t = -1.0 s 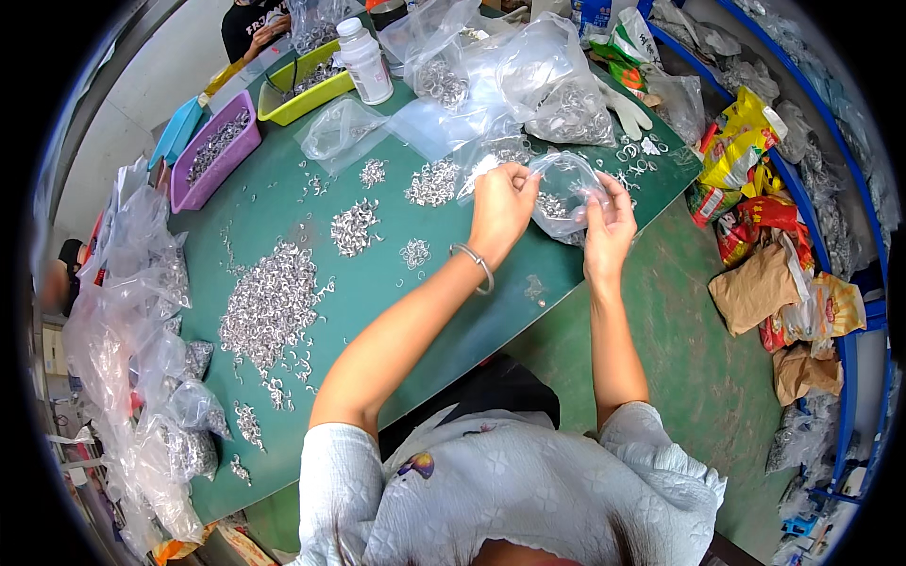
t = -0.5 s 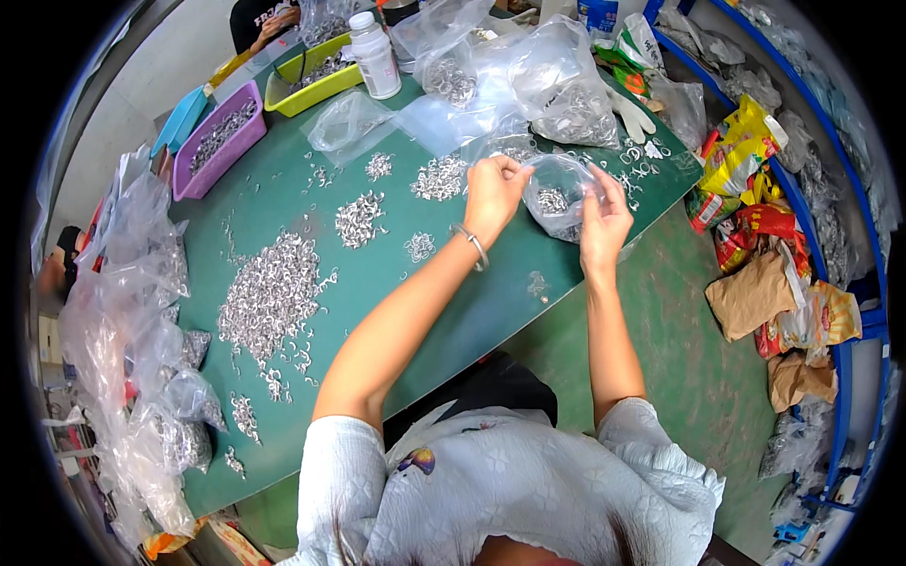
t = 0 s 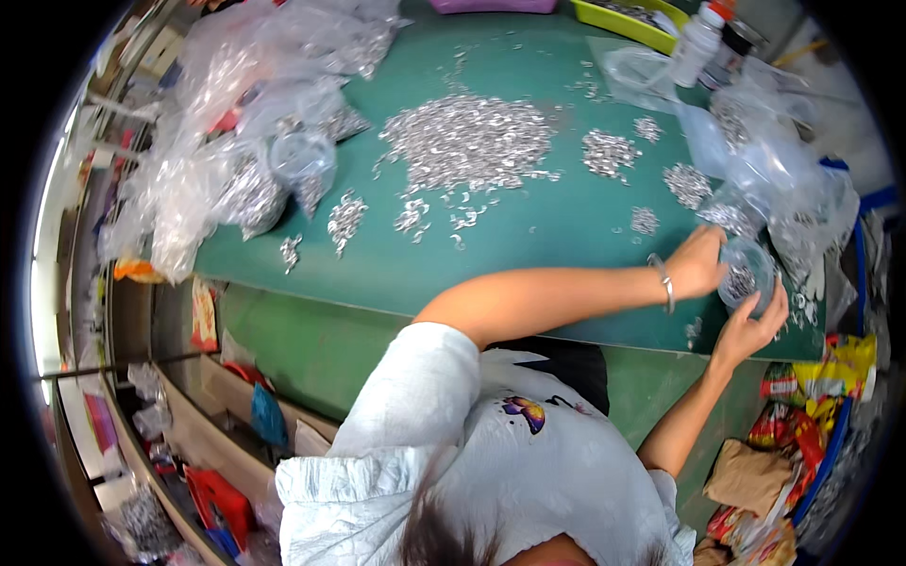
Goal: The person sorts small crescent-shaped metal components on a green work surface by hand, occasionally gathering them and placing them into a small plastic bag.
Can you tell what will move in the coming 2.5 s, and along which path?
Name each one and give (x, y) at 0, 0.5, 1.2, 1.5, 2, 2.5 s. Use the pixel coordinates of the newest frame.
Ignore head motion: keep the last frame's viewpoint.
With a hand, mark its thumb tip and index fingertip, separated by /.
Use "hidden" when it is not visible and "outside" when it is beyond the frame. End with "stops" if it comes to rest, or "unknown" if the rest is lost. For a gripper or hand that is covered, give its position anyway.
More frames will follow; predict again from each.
small bunch of crescent metal pieces: (345, 219) (345, 219) (347, 245) (347, 261) (367, 308) (392, 319)
left hand: (720, 269)/(719, 243) (375, 265)/(358, 241) (335, 298)/(332, 275) (391, 312)/(427, 327) (374, 287)/(407, 296) (408, 300)/(430, 306)
right hand: (761, 295)/(779, 276) (461, 246)/(444, 213) (345, 239)/(340, 216) (354, 264)/(339, 240) (386, 327)/(356, 304) (382, 375)/(356, 352)

